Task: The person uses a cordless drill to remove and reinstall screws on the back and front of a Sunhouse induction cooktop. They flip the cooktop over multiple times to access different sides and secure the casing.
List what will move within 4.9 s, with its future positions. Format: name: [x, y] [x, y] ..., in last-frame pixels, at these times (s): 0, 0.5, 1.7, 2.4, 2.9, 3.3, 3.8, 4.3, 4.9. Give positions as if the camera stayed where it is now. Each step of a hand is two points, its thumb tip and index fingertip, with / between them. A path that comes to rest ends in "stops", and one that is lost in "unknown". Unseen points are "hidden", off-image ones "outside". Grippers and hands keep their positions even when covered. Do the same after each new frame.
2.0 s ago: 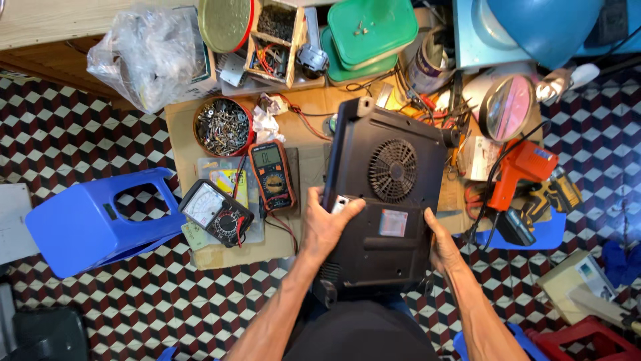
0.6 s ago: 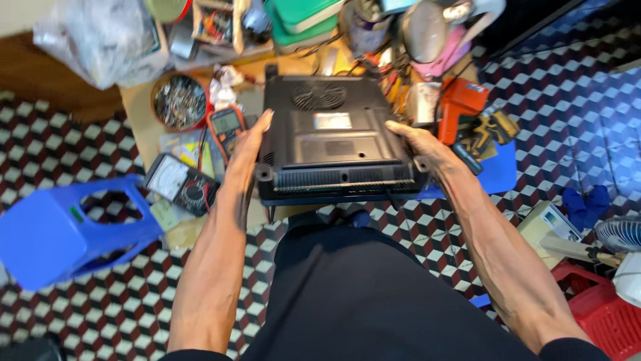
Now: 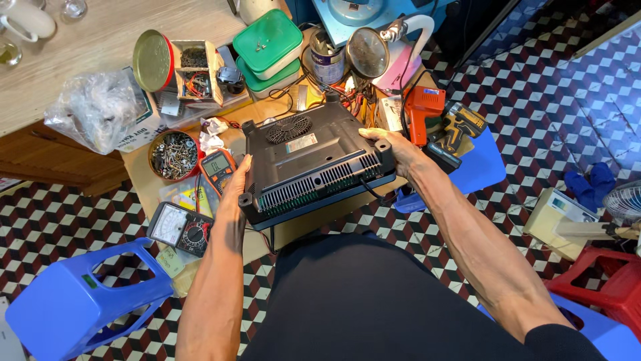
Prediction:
black induction cooktop body: [312, 162] [311, 165] [293, 158] [289, 159] [289, 167] [293, 170] [287, 160] [292, 150] [294, 151]
black glass cooktop panel: [325, 204] hidden [301, 144] [303, 125] [304, 112] [307, 116] [291, 115] [299, 125] [298, 125]
left hand: [248, 155]/[259, 157] [261, 189]/[282, 186] [295, 151]/[310, 139] [299, 154]/[299, 154] [298, 169]/[299, 163] [299, 169]/[302, 164] [280, 140]/[280, 142] [284, 122]/[281, 127] [282, 128]/[283, 138]
right hand: [364, 130]/[357, 135] [336, 147]/[351, 138] [330, 176]/[319, 137] [363, 151]/[359, 134] [362, 142]/[361, 127] [362, 144]/[361, 128] [354, 145]/[354, 127] [378, 127]/[377, 122] [343, 123]/[347, 126]

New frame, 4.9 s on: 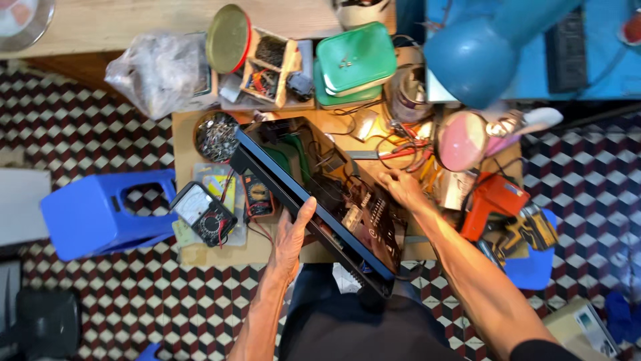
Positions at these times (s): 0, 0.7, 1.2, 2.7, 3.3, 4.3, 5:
black induction cooktop body: [316, 209] [313, 211] [324, 204] [339, 198] [339, 198] [344, 212] [355, 213]
black glass cooktop panel: [330, 196] [315, 192] [318, 200] [268, 257] [322, 245] [340, 206] [348, 209]
left hand: [310, 204]/[310, 194] [262, 243]/[288, 235] [251, 230]/[268, 220] [251, 229]/[238, 239] [264, 234]/[250, 255] [288, 228]/[288, 232] [301, 233]/[295, 232]
right hand: [382, 175]/[385, 174] [357, 157]/[366, 172] [383, 180]/[380, 188] [250, 222]/[271, 201] [380, 249]/[384, 248] [383, 179]/[392, 172] [387, 181]/[403, 176]

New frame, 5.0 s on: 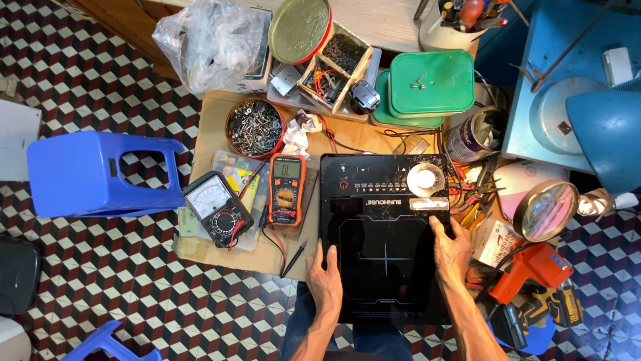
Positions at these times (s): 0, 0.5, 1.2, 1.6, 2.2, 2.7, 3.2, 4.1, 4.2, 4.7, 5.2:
black induction cooktop body: [385, 239] [382, 235] [376, 231] [375, 232] [372, 227] [382, 217] [380, 214] [394, 213] [394, 214] [387, 212] [381, 218]
black glass cooktop panel: [385, 237] [381, 233] [380, 229] [382, 230] [377, 226] [385, 222] [383, 226] [394, 225] [393, 225] [385, 222] [377, 221]
left hand: [333, 249]/[322, 244] [329, 242]/[314, 235] [325, 224]/[319, 221] [331, 227]/[321, 222] [328, 277]/[324, 267] [329, 278]/[326, 283] [320, 286]/[319, 277] [332, 297]/[326, 280] [332, 298]/[326, 283] [323, 293]/[314, 269] [327, 208]/[313, 190]
right hand: [434, 220]/[447, 218] [426, 217]/[435, 223] [435, 219]/[440, 209] [438, 223]/[445, 212] [447, 286]/[443, 271] [438, 292]/[433, 285] [435, 296]/[433, 293] [436, 298]/[437, 293] [436, 299]/[435, 295] [428, 295]/[430, 291] [439, 221]/[442, 215]

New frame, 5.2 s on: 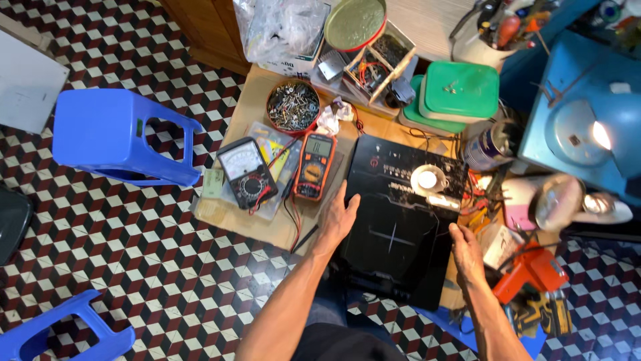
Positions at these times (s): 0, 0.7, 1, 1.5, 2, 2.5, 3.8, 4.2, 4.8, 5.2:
black induction cooktop body: [398, 221] [399, 225] [397, 226] [400, 228] [397, 221] [420, 230] [411, 281] [400, 261] [390, 251] [386, 240]
black glass cooktop panel: [398, 219] [399, 220] [398, 222] [401, 223] [418, 222] [445, 227] hidden hidden hidden hidden
left hand: [358, 197]/[344, 180] [357, 192]/[345, 182] [357, 194]/[345, 185] [359, 206]/[349, 209] [444, 241]/[402, 189] [455, 271]/[493, 212] [394, 263]/[391, 213] [409, 182]/[391, 180] [450, 186]/[416, 183] [453, 203]/[423, 191]
right hand: [454, 226]/[454, 224] [448, 215]/[460, 220] [452, 217]/[458, 223] [455, 220]/[447, 232] [435, 217]/[414, 221] [418, 236]/[400, 240] [465, 268]/[440, 267] [481, 277]/[453, 277] [474, 295]/[445, 290] [447, 306]/[427, 308]

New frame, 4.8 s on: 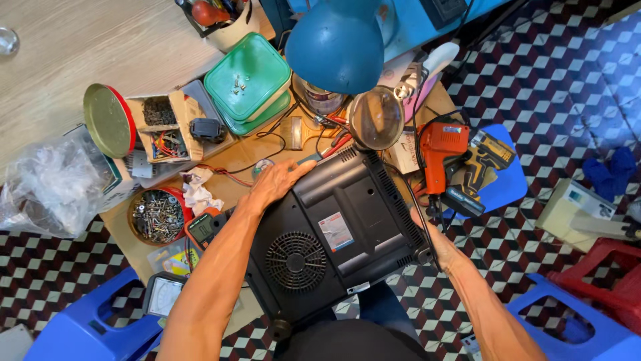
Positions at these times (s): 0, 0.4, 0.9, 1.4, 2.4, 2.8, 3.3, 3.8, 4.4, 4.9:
black induction cooktop body: [330, 239] [322, 231] [321, 230] [325, 234] [325, 234] [318, 225] stops
small silver screws: [239, 84] [239, 84] [239, 84] [239, 84] [239, 84] [239, 84] [239, 84] [237, 71] [236, 68] [219, 74]
left hand: [311, 166]/[294, 178] [334, 165]/[311, 170] [345, 173]/[316, 179] [356, 178]/[328, 179] [332, 241]/[312, 215] [257, 148]/[253, 143] [240, 80]/[230, 74] [238, 80]/[233, 70] [239, 78]/[236, 69] [224, 80]/[220, 68]
right hand: [416, 211]/[399, 220] [398, 247]/[395, 248] [379, 257]/[391, 261] [381, 265]/[393, 269] [388, 243]/[401, 221] [336, 231]/[332, 195] [324, 241]/[319, 197] [321, 239]/[317, 195] unknown

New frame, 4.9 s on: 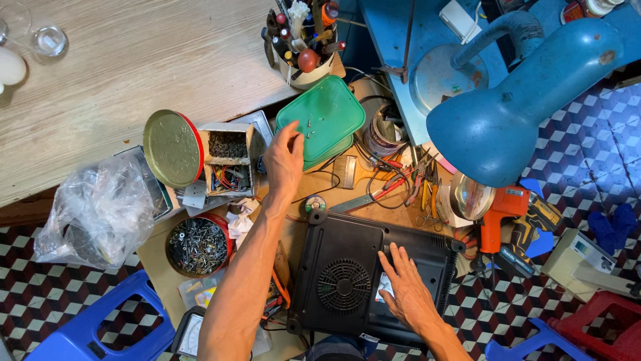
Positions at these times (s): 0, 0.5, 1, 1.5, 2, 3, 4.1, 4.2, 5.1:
yellow and black cordless drill: [529, 227] [529, 227] [529, 227] [529, 227] [539, 212] outside outside outside outside
small silver screws: [298, 130] [299, 134] [391, 245] [441, 258] [442, 265] [427, 298] [447, 316] [446, 314] [507, 336]
left hand: [302, 136]/[297, 123] [299, 132]/[297, 134] [382, 241]/[385, 243] [427, 252]/[432, 255] [428, 262]/[433, 264] [414, 291]/[417, 287] [440, 309]/[441, 307] [438, 306]/[439, 306] [494, 324]/[488, 320]
right hand: [381, 293]/[379, 251] [382, 293]/[380, 251] [422, 279]/[429, 262] [507, 223]/[508, 224] [499, 200]/[499, 200] outside outside outside outside

